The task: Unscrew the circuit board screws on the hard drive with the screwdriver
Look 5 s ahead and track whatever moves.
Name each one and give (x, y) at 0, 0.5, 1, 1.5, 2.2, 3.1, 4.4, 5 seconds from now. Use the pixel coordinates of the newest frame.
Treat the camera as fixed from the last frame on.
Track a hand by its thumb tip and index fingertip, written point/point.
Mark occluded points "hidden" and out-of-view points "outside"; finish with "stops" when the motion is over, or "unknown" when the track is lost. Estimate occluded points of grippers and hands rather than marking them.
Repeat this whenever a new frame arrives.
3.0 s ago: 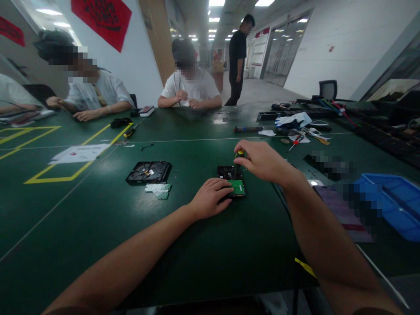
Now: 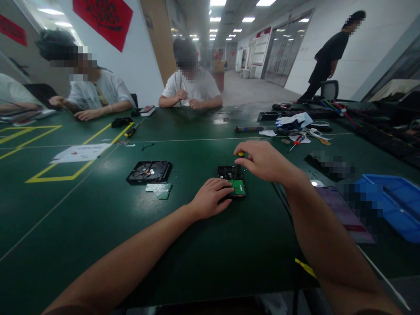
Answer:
right hand: (237, 159)/(235, 157) (236, 159)/(237, 156) (239, 158)/(234, 157) (236, 156)/(242, 156) (237, 163)/(238, 163) (237, 169)/(233, 164) stops

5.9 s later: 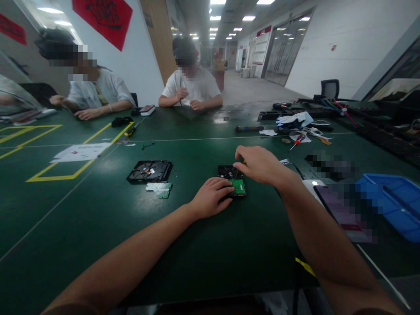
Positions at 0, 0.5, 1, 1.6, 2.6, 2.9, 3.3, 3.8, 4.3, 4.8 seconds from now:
right hand: (236, 163)/(238, 160) (230, 165)/(232, 160) (238, 168)/(233, 165) (243, 168)/(236, 166) (233, 160)/(237, 154) (238, 163)/(235, 157) (237, 165)/(237, 161) (235, 161)/(236, 157) stops

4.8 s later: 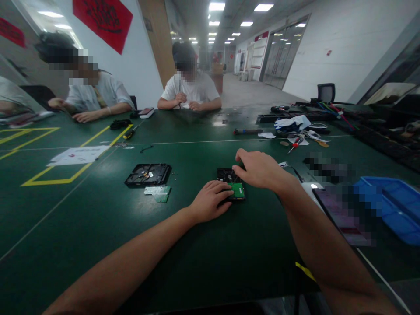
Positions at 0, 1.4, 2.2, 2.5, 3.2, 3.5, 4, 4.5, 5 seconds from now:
right hand: (236, 165)/(238, 161) (236, 170)/(232, 166) (236, 170)/(230, 165) (237, 164)/(238, 161) (239, 169)/(235, 164) (238, 164)/(237, 161) (240, 170)/(234, 166) (236, 163)/(241, 161) (235, 164)/(240, 164)

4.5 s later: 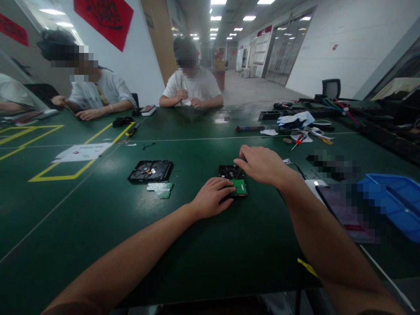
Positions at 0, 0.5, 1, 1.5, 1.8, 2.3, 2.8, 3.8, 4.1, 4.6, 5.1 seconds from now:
right hand: (237, 160)/(242, 158) (237, 161)/(242, 161) (238, 162)/(243, 161) (238, 162)/(238, 156) (238, 164)/(235, 158) (239, 164)/(236, 158) (239, 165)/(232, 158) (243, 169)/(236, 164) (238, 163)/(239, 158) (242, 167)/(235, 163) (239, 161)/(244, 161)

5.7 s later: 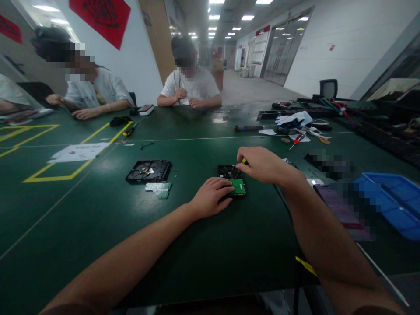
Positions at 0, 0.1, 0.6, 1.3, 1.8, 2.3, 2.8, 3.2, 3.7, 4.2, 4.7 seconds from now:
right hand: (239, 164)/(239, 162) (240, 166)/(236, 163) (237, 164)/(238, 160) (240, 166)/(239, 162) (242, 167)/(237, 163) (238, 163)/(238, 160) (239, 164)/(232, 160) (237, 162)/(236, 154) (242, 170)/(231, 163) (236, 160)/(240, 158) (237, 166)/(236, 158)

